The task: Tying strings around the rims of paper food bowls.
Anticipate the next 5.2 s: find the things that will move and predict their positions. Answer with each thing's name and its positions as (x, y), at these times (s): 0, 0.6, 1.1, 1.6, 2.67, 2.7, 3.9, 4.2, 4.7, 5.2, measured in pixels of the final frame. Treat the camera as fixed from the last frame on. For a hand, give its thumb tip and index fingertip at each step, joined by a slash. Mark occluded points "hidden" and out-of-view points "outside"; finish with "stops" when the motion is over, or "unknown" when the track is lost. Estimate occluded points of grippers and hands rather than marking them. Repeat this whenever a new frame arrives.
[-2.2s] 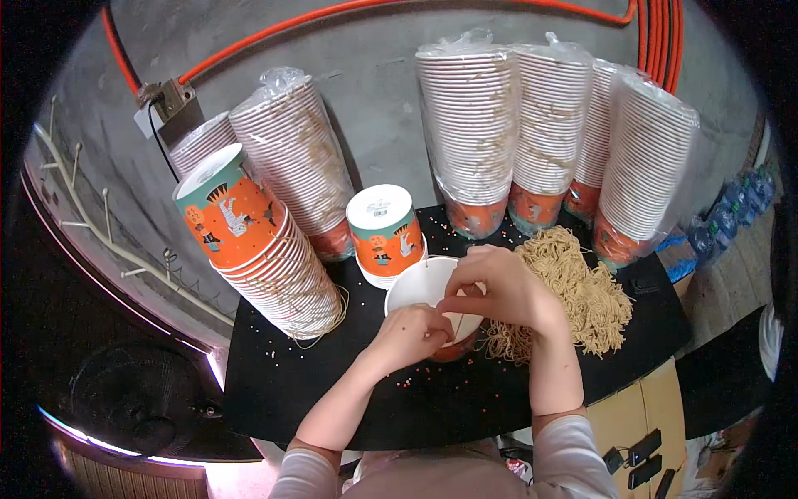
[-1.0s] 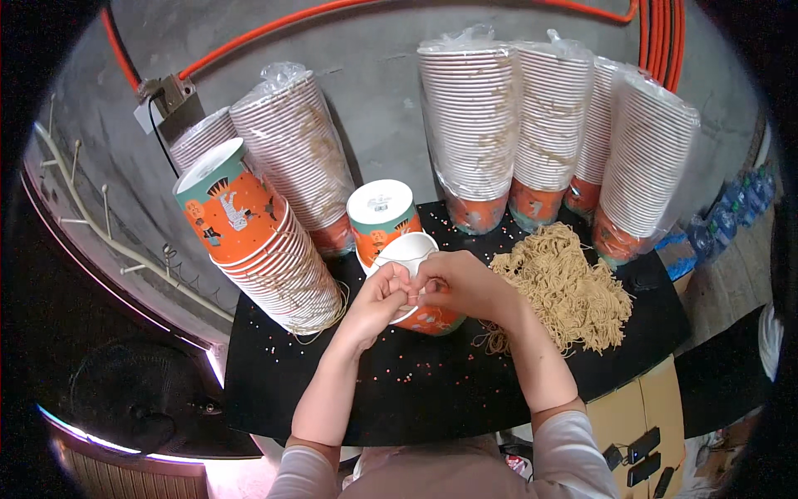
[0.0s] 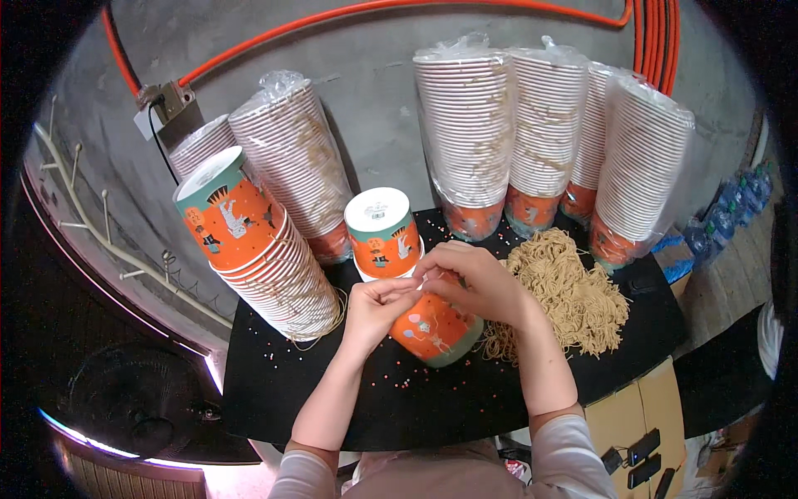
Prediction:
orange and teal paper bowl: (433, 321) (426, 332) (428, 337) (436, 329) (427, 334) (426, 334) (416, 343) (405, 341) (394, 340) (390, 341)
tan string: (424, 283) (429, 283) (422, 290) (415, 296) (406, 264) (408, 260) (375, 358) (366, 360) (351, 356) (352, 355)
left hand: (415, 294)/(418, 280) (411, 291)/(415, 283) (414, 296)/(418, 287) (419, 303)/(426, 292) (407, 290)/(387, 270) (407, 290)/(389, 270) (401, 284)/(400, 277) (395, 287)/(393, 282) (384, 306)/(383, 298) (376, 300)/(374, 302)
right hand: (427, 286)/(422, 272) (452, 280)/(447, 272) (423, 289)/(422, 285) (421, 286)/(420, 281) (410, 287)/(407, 276) (410, 286)/(408, 276) (409, 275)/(409, 269) (407, 276)/(407, 270) (397, 300)/(399, 294) (390, 302)/(395, 292)

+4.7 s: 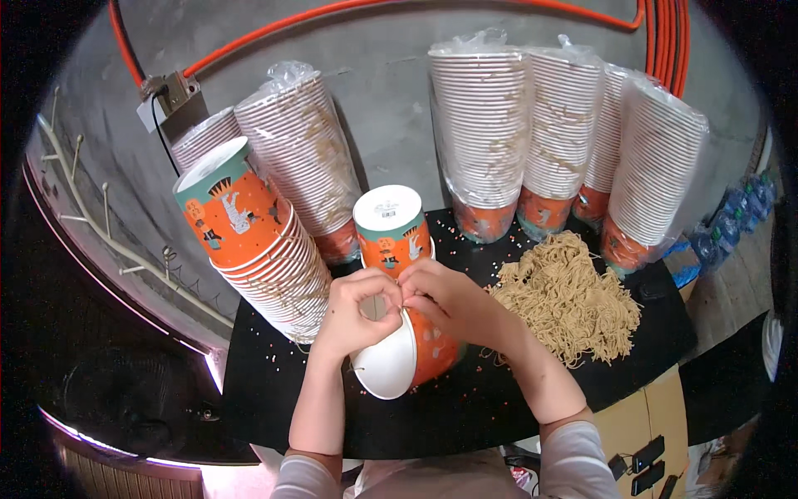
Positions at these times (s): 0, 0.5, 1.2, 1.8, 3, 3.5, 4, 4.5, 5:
left hand: (395, 309)/(394, 301) (386, 302)/(384, 305) (380, 299)/(382, 302) (386, 299)/(387, 301) (388, 303)/(387, 294) (386, 303)/(385, 296) (390, 302)/(388, 296) (385, 303)/(386, 297) (381, 302)/(383, 297)
right hand: (410, 303)/(412, 297) (402, 305)/(408, 294) (398, 304)/(401, 298) (398, 302)/(403, 292) (400, 300)/(404, 287) (397, 299)/(402, 288) (396, 299)/(395, 282) (394, 300)/(392, 287) (393, 302)/(390, 288)

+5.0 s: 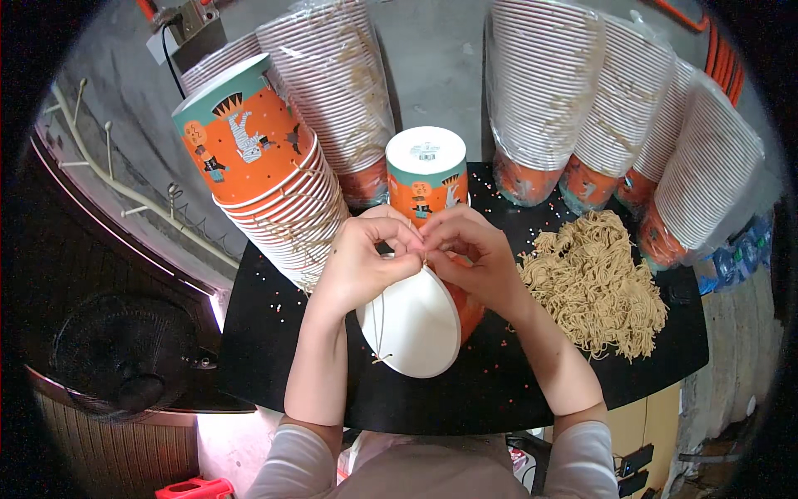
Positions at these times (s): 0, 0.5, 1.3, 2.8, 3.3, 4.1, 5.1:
left hand: (413, 259)/(417, 252) (412, 258)/(416, 253) (411, 256)/(413, 246) (415, 244)/(415, 242) (411, 245)/(414, 249) (410, 240)/(412, 243) (417, 259)/(415, 232)

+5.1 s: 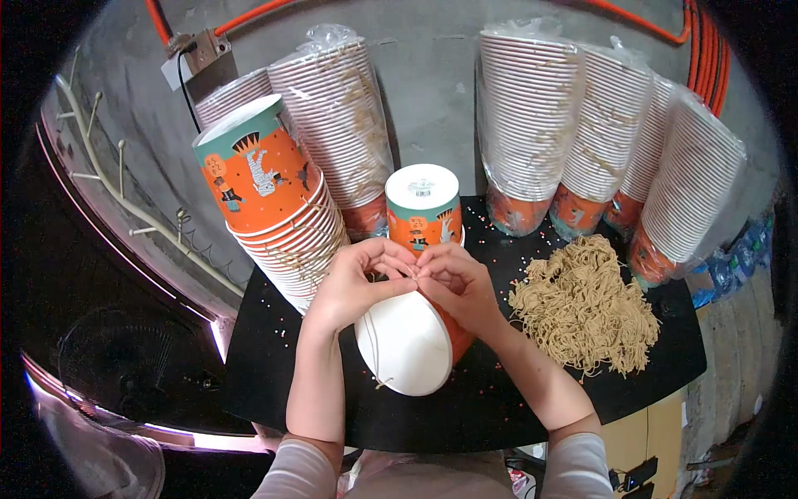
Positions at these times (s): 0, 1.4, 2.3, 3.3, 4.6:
orange and teal paper bowl: (413, 336) (414, 334) (420, 334) (438, 337) (437, 329)
tan string: (373, 347) (373, 351) (376, 352) (409, 349) (410, 334)
left hand: (413, 287)/(412, 262) (419, 279)/(399, 265) (423, 281)/(407, 266) (439, 290)/(442, 274) (419, 296)/(414, 287)
right hand: (421, 284)/(420, 276) (429, 265)/(430, 262) (441, 273)/(439, 266) (467, 256)/(464, 233) (461, 271)/(462, 259)

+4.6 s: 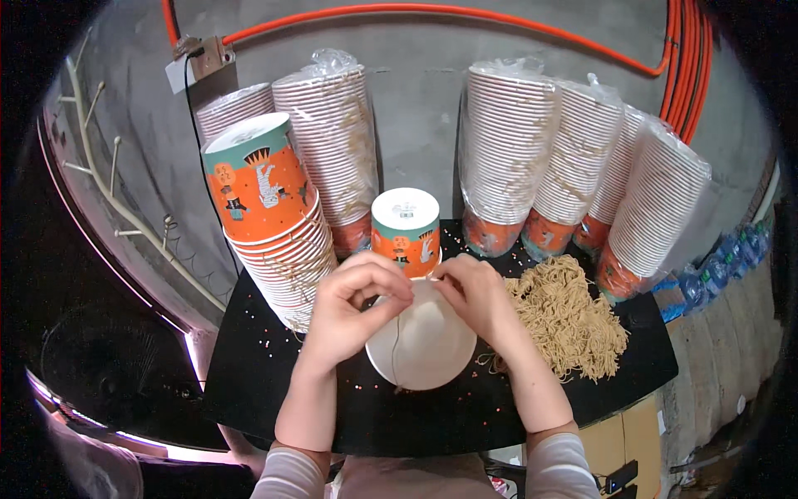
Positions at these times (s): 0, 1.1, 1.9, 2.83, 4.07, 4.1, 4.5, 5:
orange and teal paper bowl: (420, 334) (372, 350) (409, 306) (376, 286) (250, 119) (246, 128) (251, 185) (256, 183)
tan string: (395, 339) (367, 308) (396, 282) hidden hidden hidden hidden hidden
left hand: (406, 303)/(403, 294) (297, 300)/(265, 322) (361, 298)/(361, 295) (389, 386)/(388, 374) (137, 493)/outside (139, 494)/outside (142, 490)/outside (130, 459)/(174, 480)
right hand: (440, 284)/(440, 273) (417, 310)/(423, 308) (457, 268)/(457, 255) (483, 230)/(405, 257) (305, 50)/(303, 45) (290, 61)/(293, 54) (259, 145)/(291, 108) (404, 244)/(415, 208)

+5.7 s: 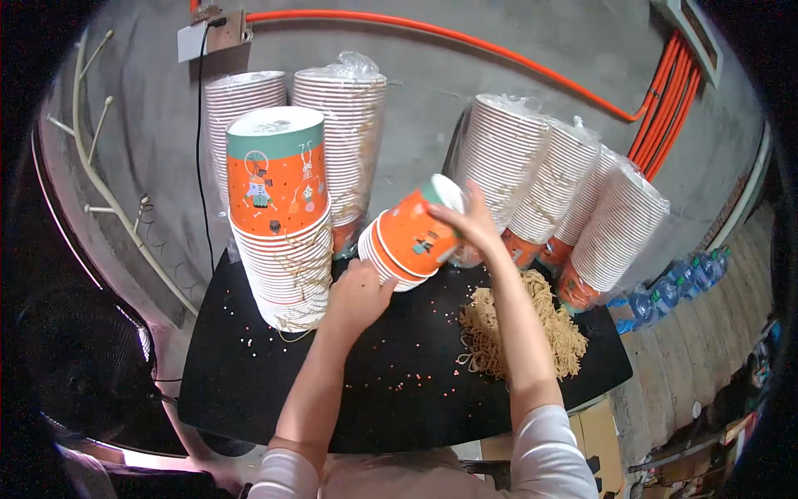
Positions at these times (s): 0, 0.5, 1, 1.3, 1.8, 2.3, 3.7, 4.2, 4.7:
orange and teal paper bowl: (419, 227) (496, 197) (486, 246) (422, 330) (416, 336) (421, 313) stops
short stack of orange paper bowls: (390, 259) (403, 274) (432, 258) stops
tan string: hidden hidden hidden hidden hidden (484, 272) (417, 273) (437, 312) (465, 304)
left hand: (402, 281)/(380, 278) (413, 305)/(390, 252) (388, 247)/(371, 210) (403, 331)/(421, 291) (411, 388)/(428, 352) (427, 341)/(436, 316) (331, 238)/(336, 238) (441, 316)/(439, 310) (450, 303)/(452, 307)
right hand: (432, 211)/(468, 184) (551, 212)/(526, 196) (516, 260)/(466, 244) (442, 313)/(416, 313) (477, 310)/(476, 310) (494, 270)/(493, 272) (506, 319)/(508, 316) (484, 297)/(466, 275) (482, 301)/(483, 296)

